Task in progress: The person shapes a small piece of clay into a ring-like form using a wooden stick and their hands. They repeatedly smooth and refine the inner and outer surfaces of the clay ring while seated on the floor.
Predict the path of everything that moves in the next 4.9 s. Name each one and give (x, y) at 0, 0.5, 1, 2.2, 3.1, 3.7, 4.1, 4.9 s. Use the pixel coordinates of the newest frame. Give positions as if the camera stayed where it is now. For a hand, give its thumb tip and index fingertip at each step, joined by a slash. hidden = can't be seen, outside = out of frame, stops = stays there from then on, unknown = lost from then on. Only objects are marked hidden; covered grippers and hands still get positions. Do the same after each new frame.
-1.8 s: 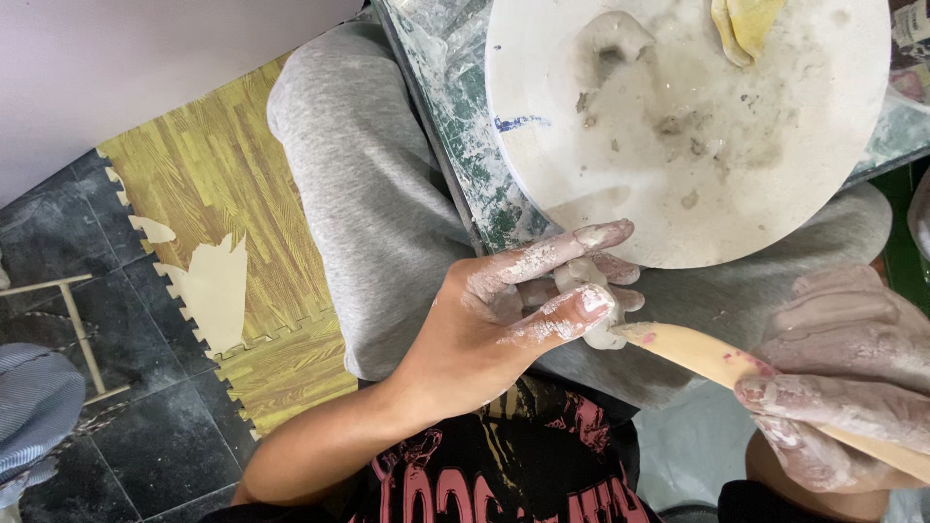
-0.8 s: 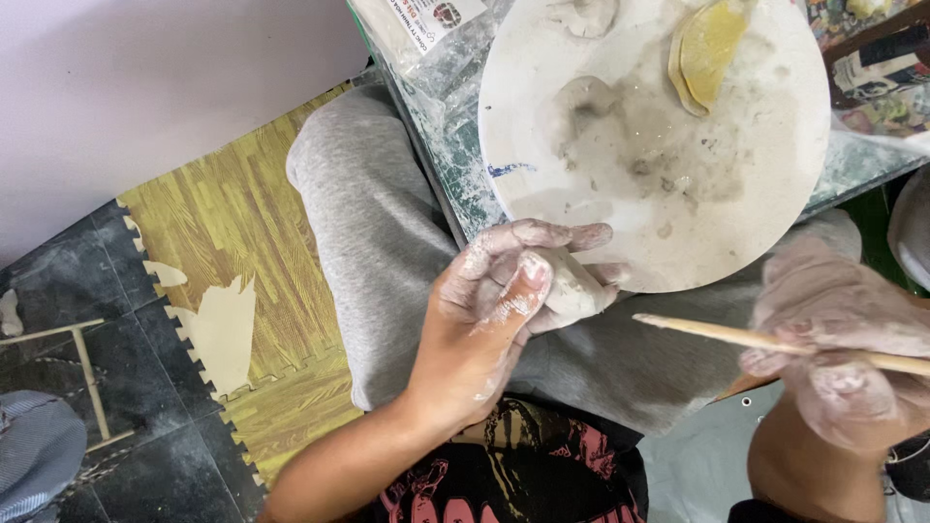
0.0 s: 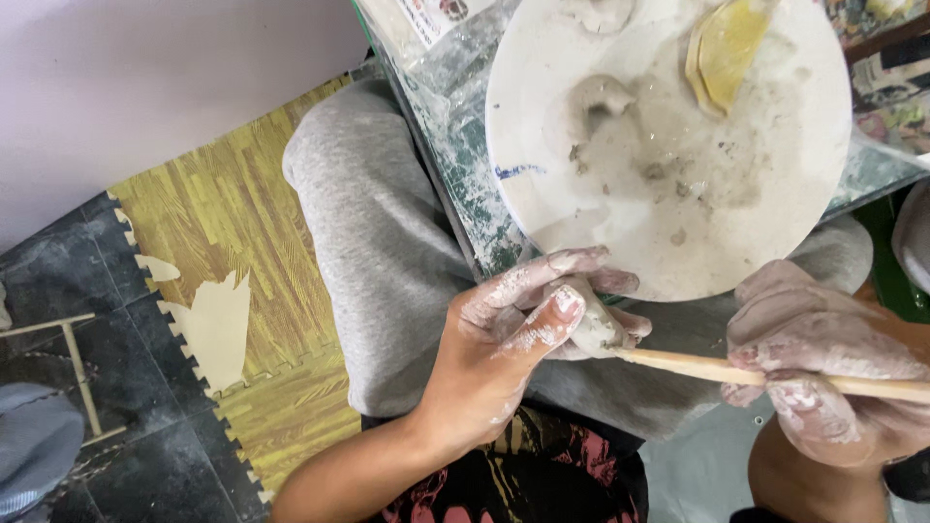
gray clay ring: (591, 321) (591, 321) (602, 337) (608, 345) (613, 370) (613, 366) (609, 354) (610, 342)
wooden sculpting stick: (773, 378) (771, 370) (777, 359) (785, 373) (783, 393) (794, 395) (784, 410) (782, 402)
left hand: (569, 304)/(601, 257) (571, 304)/(602, 255) (585, 311)/(619, 267) (594, 336)/(625, 283) (608, 367)/(639, 317) (623, 377)/(641, 313) (608, 367)/(628, 307) (609, 350)/(623, 295)
right hand: (779, 386)/(763, 348) (803, 379)/(771, 347) (823, 372)/(780, 338) (812, 381)/(780, 347) (814, 414)/(788, 382) (813, 402)/(783, 372) (804, 432)/(781, 397) (815, 418)/(778, 395)

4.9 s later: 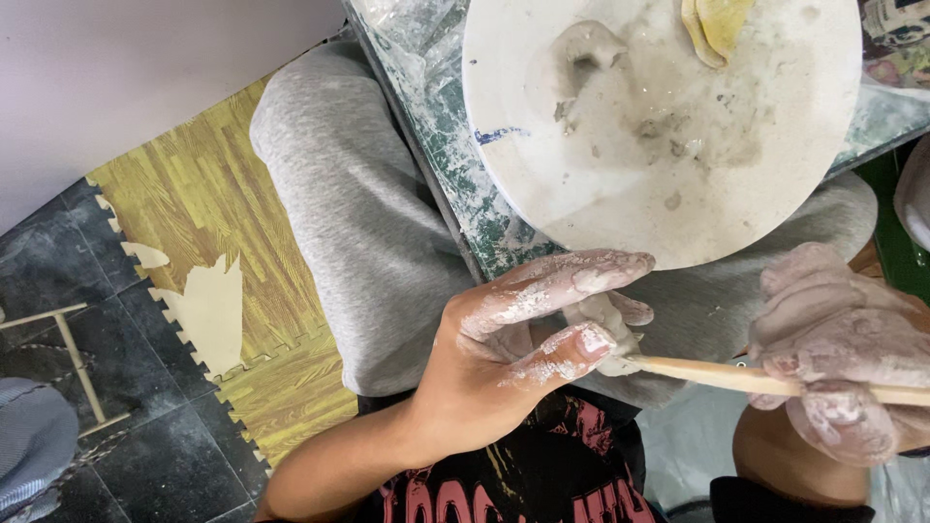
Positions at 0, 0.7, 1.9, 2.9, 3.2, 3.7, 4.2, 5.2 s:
gray clay ring: (604, 331) (606, 423) (597, 443) (603, 442) (610, 433) stops
wooden sculpting stick: (788, 384) (805, 463) (797, 391) (774, 448) (777, 462) (775, 453) (771, 437) (771, 469)
left hand: (603, 340)/(619, 280) (632, 510)/(667, 370) (622, 517)/(658, 390) (611, 515)/(648, 417) (618, 519)/(646, 399) (619, 515)/(644, 384) (627, 516)/(648, 373) outside/(651, 365)
right hand: (822, 400)/(783, 376) (815, 476)/(818, 445) (801, 426)/(784, 377) (785, 444)/(766, 420) (811, 472)/(791, 446) (819, 425)/(788, 391) (785, 449)/(748, 423) (811, 477)/(775, 440)

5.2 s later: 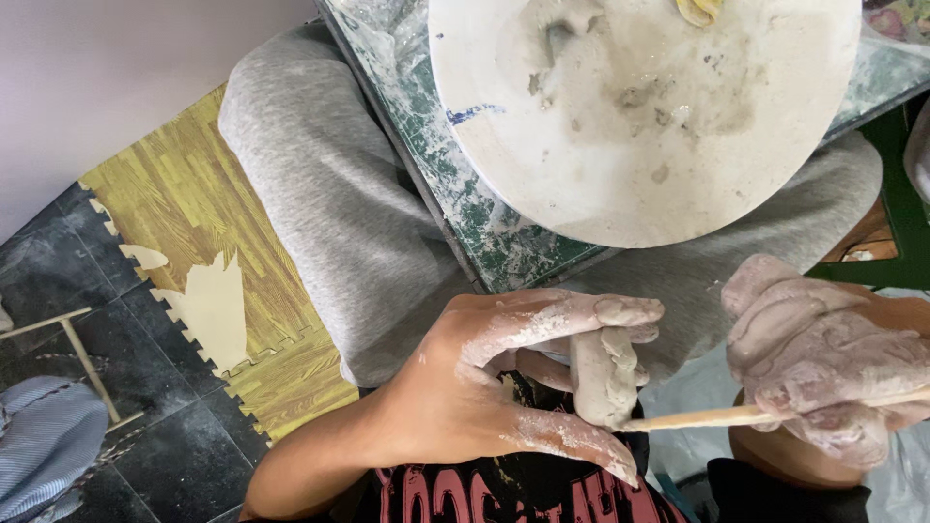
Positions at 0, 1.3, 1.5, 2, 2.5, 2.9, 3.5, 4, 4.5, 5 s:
gray clay ring: (603, 376) (602, 379) (601, 371) (602, 374) (595, 367) (599, 380) (601, 397) (602, 401) (605, 412) (609, 401)
wooden sculpting stick: (782, 413) (776, 381) (784, 353) (796, 358) (799, 412) (806, 407) (799, 405) (794, 411) (801, 397) (786, 389)
left hand: (611, 480)/(641, 304) (581, 454)/(643, 308) (604, 454)/(634, 304) (611, 449)/(618, 326) (605, 437)/(612, 322) (609, 451)/(627, 328) (605, 439)/(628, 355) (599, 470)/(626, 349) (601, 477)/(625, 364) (596, 462)/(619, 349)
right hand: (825, 417)/(784, 381) (805, 379)/(757, 358) (791, 407)/(744, 375) (857, 360)/(812, 306) (822, 333)/(815, 418) (805, 362)/(825, 411) (806, 297)/(832, 334) (927, 324)/(889, 341) (821, 385)/(779, 365) (809, 381)/(769, 362)

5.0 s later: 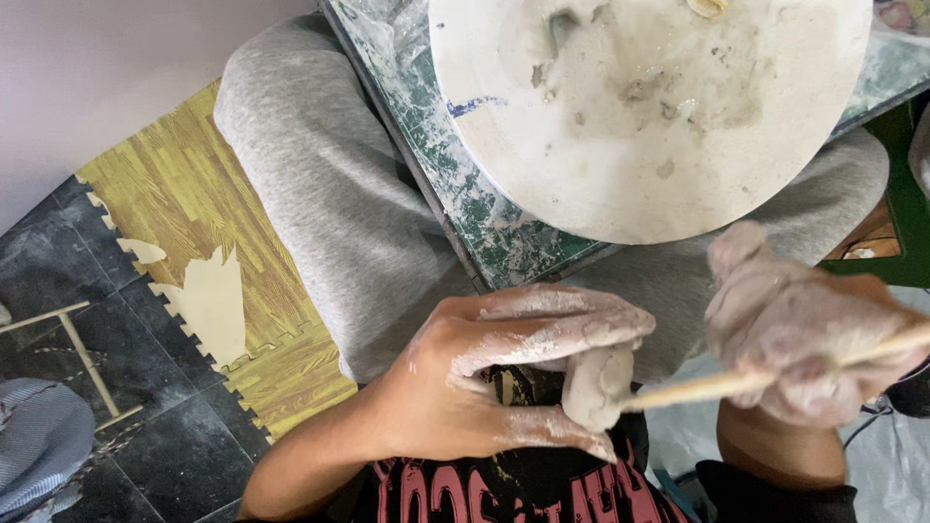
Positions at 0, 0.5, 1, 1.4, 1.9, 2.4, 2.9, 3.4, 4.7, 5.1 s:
gray clay ring: (599, 384) (624, 142) outside outside outside outside outside outside outside outside
wooden sculpting stick: (777, 375) (860, 177) (851, 8) outside (829, 46) (832, 89) (835, 61) (833, 81) (853, 93) (864, 102)
left hand: (585, 444)/(609, 331) (632, 225)/(668, 77) outside outside outside outside outside outside outside outside
right hand: (801, 367)/(761, 348) (913, 178)/(863, 165) outside outside/(817, 19) (847, 22)/(810, 57) (842, 43)/(806, 70) (847, 37)/(805, 61) (846, 45)/(803, 66) (864, 64)/(809, 73) (871, 84)/(816, 92)

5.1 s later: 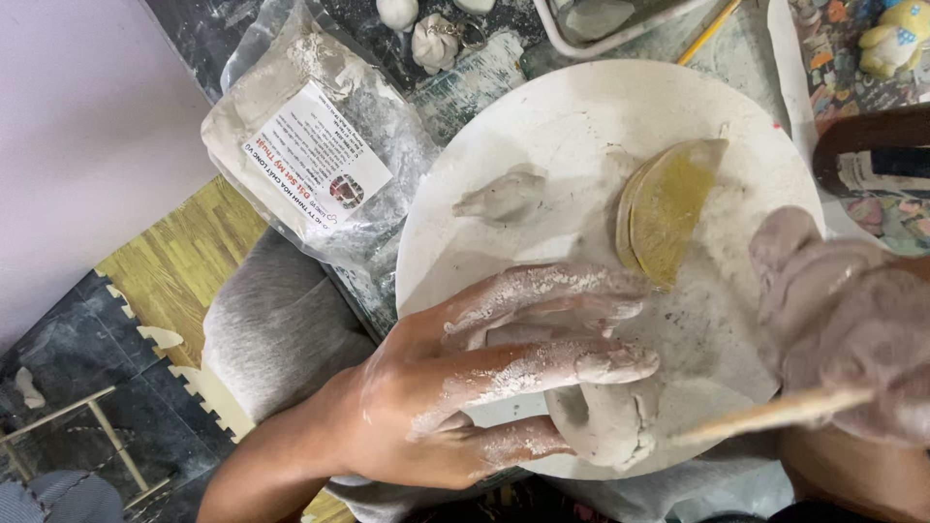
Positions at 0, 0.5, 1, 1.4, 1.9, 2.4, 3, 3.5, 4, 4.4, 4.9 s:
gray clay ring: (600, 414) (595, 395) (599, 410) (601, 443) (600, 450) (604, 445) (613, 435) (623, 467) (619, 441) (594, 392) (598, 426)
wooden sculpting stick: (828, 402) (813, 422) (812, 426) (823, 418) (811, 454) (819, 429) (815, 435) (802, 428) (855, 400) (847, 365) (796, 438)
left hand: (579, 455)/(625, 363) (573, 431)/(615, 345) (566, 432)/(613, 375) (556, 478)/(616, 400) (558, 482)/(618, 417) (560, 469)/(622, 409) (567, 441)/(627, 398) (577, 449)/(612, 433) (583, 434)/(613, 392) (586, 470)/(614, 332) (584, 505)/(625, 390)
right hand: (837, 388)/(788, 365) (885, 322)/(888, 355) (831, 402)/(792, 379) (817, 407)/(814, 394) (819, 423)/(829, 413) (823, 394)/(814, 397) (850, 406)/(825, 403) (816, 407)/(789, 399) (850, 401)/(814, 388) (879, 393)/(836, 372) (814, 442)/(806, 420)

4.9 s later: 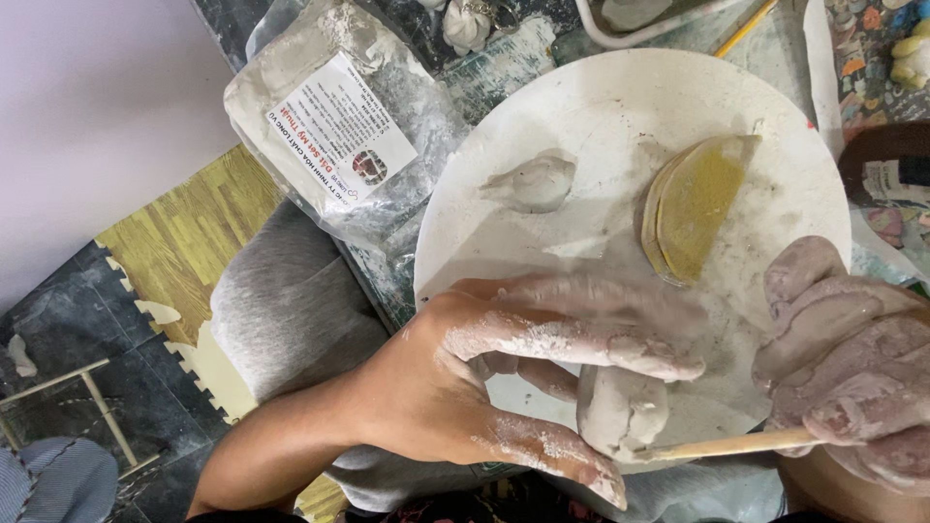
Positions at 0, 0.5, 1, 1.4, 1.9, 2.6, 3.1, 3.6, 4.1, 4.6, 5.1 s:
gray clay ring: (622, 407) (626, 390) (630, 387) (631, 397) (631, 391) (629, 387) (600, 419) (604, 414) (602, 409) (604, 403) (616, 418)
wooden sculpting stick: (811, 436) (813, 459) (823, 468) (843, 411) (836, 473) (857, 464) (822, 504) (818, 473) (818, 484) (852, 446) (822, 478)
left hand: (603, 487)/(653, 371) (602, 476)/(655, 318) (597, 464)/(643, 303) (619, 483)/(664, 327) (614, 455)/(657, 334) (598, 419)/(647, 337) (571, 488)/(623, 385) (579, 474)/(636, 383) (574, 465)/(636, 387) (573, 456)/(626, 374) (576, 471)/(635, 366)
right hand: (829, 441)/(822, 418) (872, 404)/(820, 394) (884, 423)/(810, 390) (894, 401)/(810, 363) (812, 350)/(816, 401) (823, 328)/(839, 376) (812, 379)/(812, 402) (821, 445)/(822, 425) (810, 453)/(805, 439) (862, 430)/(848, 424) (821, 471)/(848, 463)

